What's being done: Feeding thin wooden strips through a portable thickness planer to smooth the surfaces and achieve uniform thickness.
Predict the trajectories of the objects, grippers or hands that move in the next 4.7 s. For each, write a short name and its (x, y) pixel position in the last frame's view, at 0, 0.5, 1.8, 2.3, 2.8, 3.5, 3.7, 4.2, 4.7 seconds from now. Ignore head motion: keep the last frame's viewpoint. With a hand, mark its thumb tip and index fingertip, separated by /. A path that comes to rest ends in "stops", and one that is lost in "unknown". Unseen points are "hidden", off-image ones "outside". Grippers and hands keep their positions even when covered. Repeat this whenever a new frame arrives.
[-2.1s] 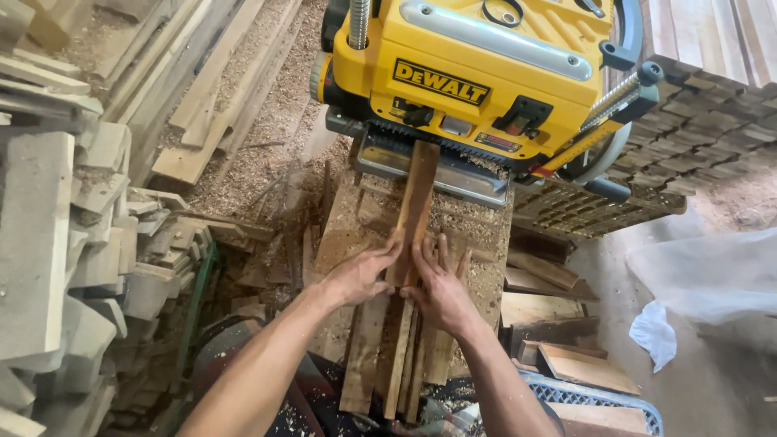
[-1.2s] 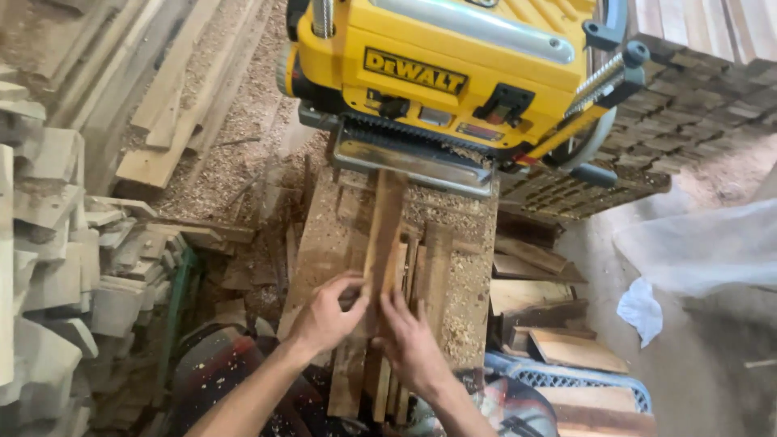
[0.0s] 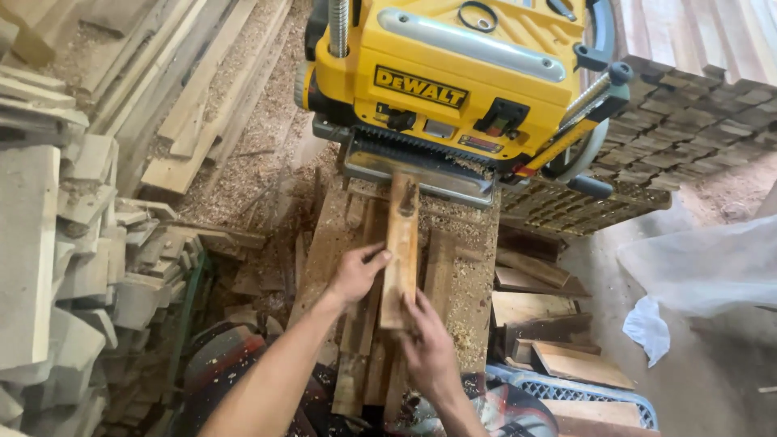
light wooden strip with a knot: (401, 250) (395, 205) (391, 137) (391, 137) (391, 137) hidden hidden hidden hidden
left hand: (389, 255)/(388, 247) (381, 275)/(380, 243) (393, 203)/(385, 171) (397, 209)/(390, 178) (389, 206)/(381, 170) (386, 214)/(380, 174) (386, 214)/(380, 173) (385, 215)/(380, 173) (404, 274)/(403, 249)
right hand: (399, 334)/(403, 294) (388, 278)/(391, 248) (411, 214)/(432, 182) (416, 216)/(429, 183) (419, 214)/(428, 184) (420, 214)/(428, 186) (420, 213)/(428, 183) (423, 218)/(428, 185) (436, 267)/(446, 253)

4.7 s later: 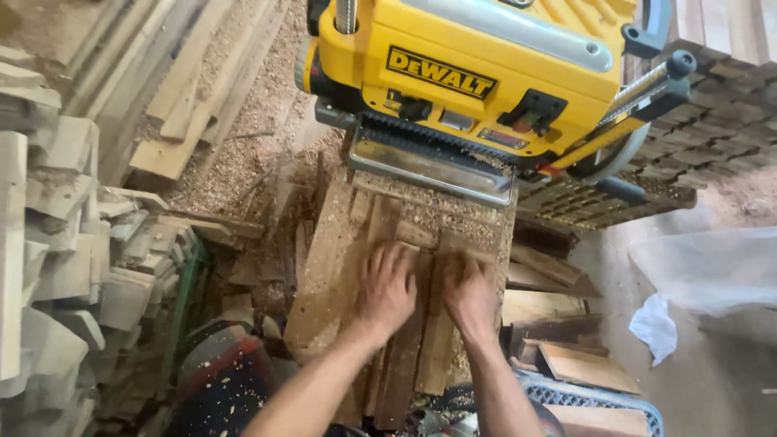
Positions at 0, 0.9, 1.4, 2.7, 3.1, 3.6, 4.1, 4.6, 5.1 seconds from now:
dark brown wooden strip: (406, 337) (414, 340) (424, 264) (420, 271) (406, 246) (409, 202) (414, 170) (415, 156) (418, 140)
left hand: (411, 279)/(410, 252) (417, 340)/(403, 311) (420, 275)/(404, 237) (417, 350)/(401, 275) (394, 326)/(390, 276) (391, 281)/(397, 236) (400, 220)/(405, 186) (397, 201)/(392, 165) (396, 208)/(385, 162)
right hand: (445, 270)/(456, 255) (458, 324)/(480, 298) (418, 329)/(440, 283) (432, 343)/(447, 281) (401, 332)/(418, 280) (396, 279)/(412, 245) (409, 216)/(425, 192) (419, 209)/(441, 175) (426, 217)/(442, 177)

